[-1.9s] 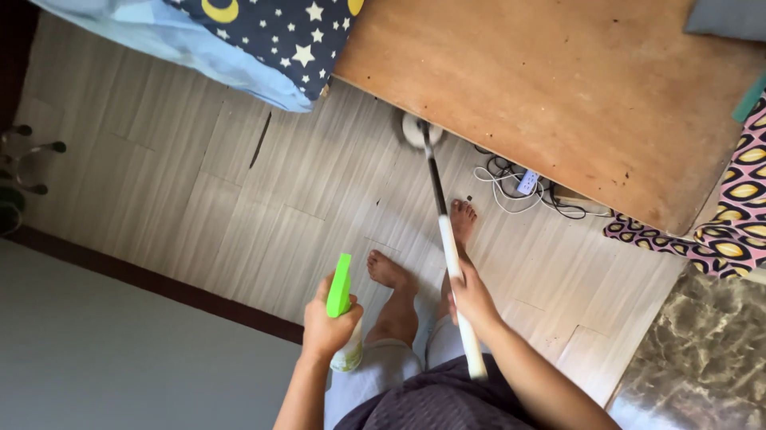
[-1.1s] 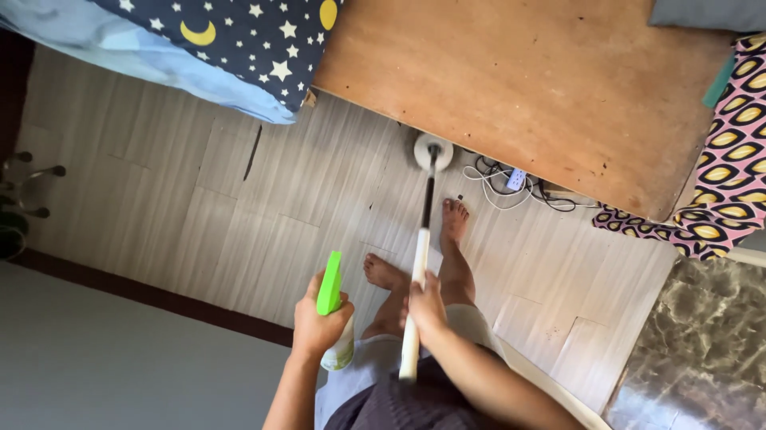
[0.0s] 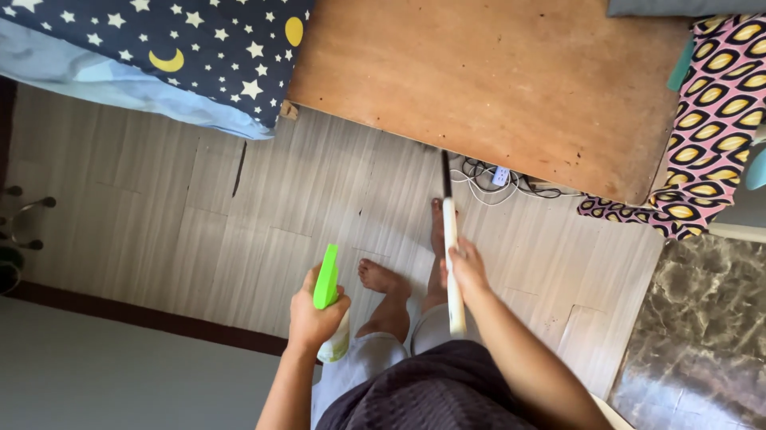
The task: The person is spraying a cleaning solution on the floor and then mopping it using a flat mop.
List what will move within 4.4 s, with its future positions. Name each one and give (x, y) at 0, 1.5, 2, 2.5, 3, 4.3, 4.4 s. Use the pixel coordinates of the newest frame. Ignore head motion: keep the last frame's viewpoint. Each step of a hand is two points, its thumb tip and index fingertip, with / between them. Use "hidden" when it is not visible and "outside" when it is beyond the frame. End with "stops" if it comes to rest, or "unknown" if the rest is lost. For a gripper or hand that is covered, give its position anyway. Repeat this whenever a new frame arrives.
spin mop with white handle and round head: (449, 205) (394, 243) (289, 189) (297, 182) (361, 291) (359, 319) (361, 305)
spray bottle with green nozzle: (332, 307) (305, 384) (330, 375) (409, 363) (444, 375) (519, 317) (514, 310)
left hand: (343, 295)/(327, 262) (306, 364)/(274, 345) (327, 356)/(292, 348) (390, 351)/(378, 355) (422, 369)/(410, 376) (495, 318)/(479, 339) (491, 310)/(472, 335)
right hand: (451, 248)/(458, 238) (449, 279)/(426, 249) (337, 203)/(319, 185) (349, 172)/(323, 166) (402, 252)/(381, 262) (376, 282)/(358, 292) (379, 263)/(362, 276)

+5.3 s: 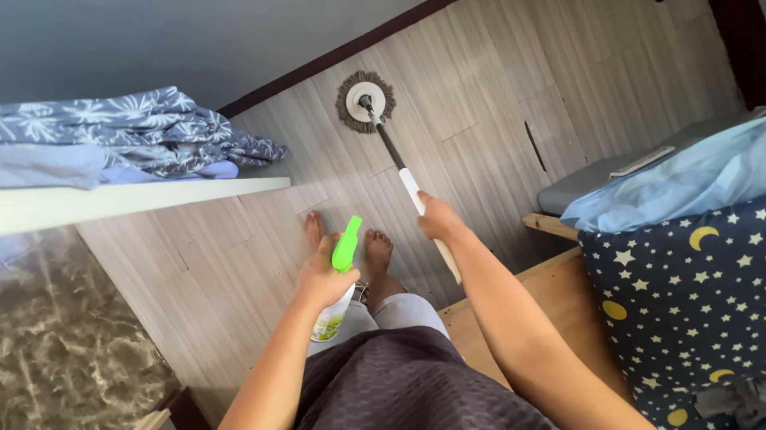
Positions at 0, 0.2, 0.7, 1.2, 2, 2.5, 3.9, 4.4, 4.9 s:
spin mop with white handle and round head: (403, 171) (428, 221) (415, 218) (442, 242) (393, 162) (403, 192) (396, 219) (390, 250) (370, 281)
spray bottle with green nozzle: (336, 284) (341, 292) (334, 292) (336, 299) (245, 218) (243, 241) (293, 329) (273, 326) (235, 341)
white panelled door: (114, 201) (114, 201) (114, 201) (114, 201) outside outside (58, 313) stops
left hand: (354, 268)/(339, 235) (357, 274)/(344, 241) (348, 275)/(335, 242) (351, 280)/(337, 247) (259, 198)/(211, 155) (245, 209)/(188, 194) (293, 301)/(281, 281) (277, 299)/(265, 278) (244, 317)/(241, 293)
right hand: (424, 220)/(420, 191) (455, 280)/(450, 253) (439, 275)/(437, 247) (474, 305)/(468, 274) (406, 204)/(409, 174) (423, 234)/(426, 208) (424, 263)/(429, 235) (428, 307)/(424, 269) (412, 351)/(426, 310)

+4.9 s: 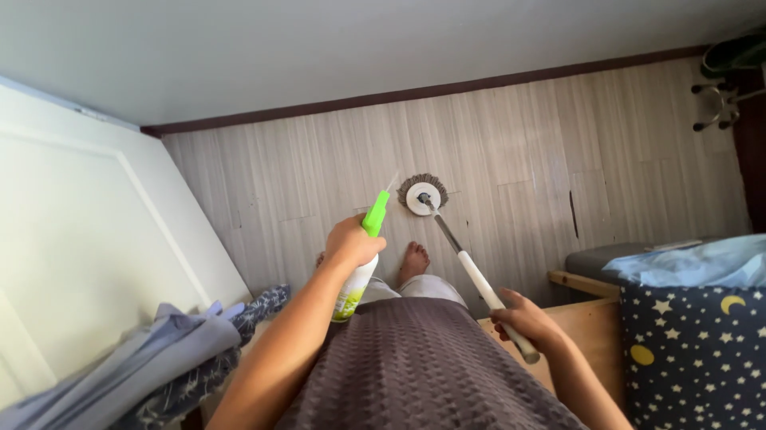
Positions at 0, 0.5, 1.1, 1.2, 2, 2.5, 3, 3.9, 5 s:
spin mop with white handle and round head: (462, 253) (461, 256) (440, 167) (439, 160) (424, 176) (415, 253) (367, 171) (332, 181) (320, 235)
spray bottle with green nozzle: (360, 259) (351, 257) (327, 268) (326, 269) (315, 267) (297, 268) (258, 272) (231, 287) (205, 286)
left hand: (379, 240)/(374, 223) (370, 238)/(365, 221) (342, 244)/(330, 225) (341, 246)/(331, 227) (325, 242)/(316, 231) (307, 242)/(297, 230) (265, 246)/(260, 237) (235, 261)/(229, 253) (201, 261)/(194, 258)
right hand: (492, 314)/(501, 290) (505, 333)/(505, 306) (470, 217)/(469, 201) (469, 207)/(466, 191) (463, 229)/(461, 212) (469, 326)/(465, 298) (406, 223)/(403, 205) (375, 235)/(371, 214) (386, 290)/(379, 264)

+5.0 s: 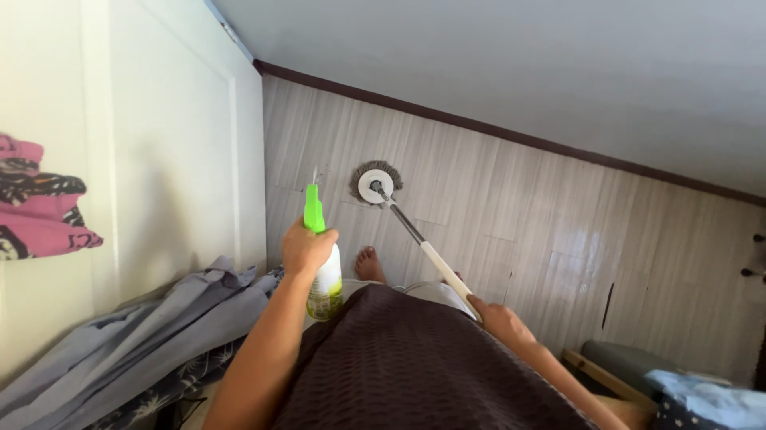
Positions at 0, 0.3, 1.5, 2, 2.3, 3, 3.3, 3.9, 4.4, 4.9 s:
spin mop with white handle and round head: (424, 244) (406, 212) (330, 106) (480, 147) (433, 128) (320, 105) (308, 127) (315, 165) (320, 149) (327, 146)
spray bottle with green nozzle: (321, 256) (313, 256) (365, 240) (396, 197) (370, 205) (292, 205) (291, 212) (278, 221) (278, 208) (293, 228)
left hand: (329, 231)/(318, 223) (317, 231)/(304, 227) (366, 218)/(338, 208) (400, 175)/(373, 158) (375, 185)/(353, 175) (302, 189)/(277, 169) (299, 197)/(277, 175) (289, 204)/(268, 181) (289, 195)/(271, 170) (302, 211)/(278, 187)
right hand: (477, 325)/(473, 295) (459, 275)/(456, 253) (345, 129)/(345, 132) (522, 176)/(513, 172) (471, 156)/(465, 150) (340, 137)/(338, 127) (322, 168)/(320, 152) (342, 203)/(339, 186) (349, 176)/(351, 170) (353, 180)/(349, 173)

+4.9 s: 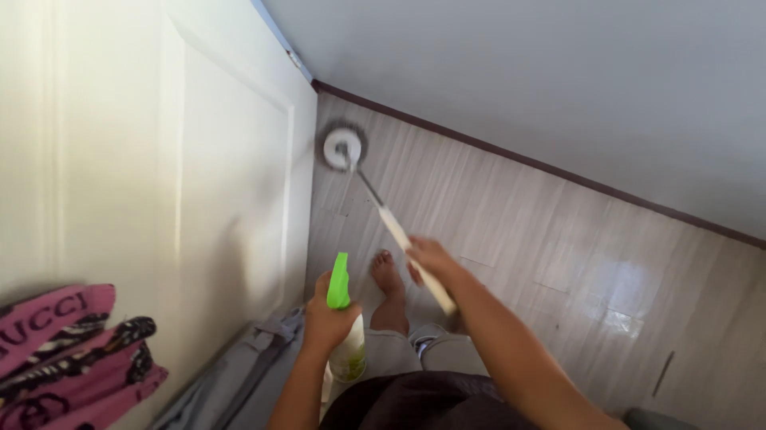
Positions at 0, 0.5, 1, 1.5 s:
spin mop with white handle and round head: (383, 209) (488, 302) (405, 244) (549, 312)
spray bottle with green nozzle: (345, 320) (386, 320) (406, 321) (469, 327)
left hand: (355, 302)/(331, 269) (394, 297)/(373, 271) (416, 300)/(393, 277) (483, 307)/(460, 282)
right hand: (408, 251)/(403, 238) (534, 360)/(528, 336) (432, 284)/(428, 263) (605, 368)/(591, 341)

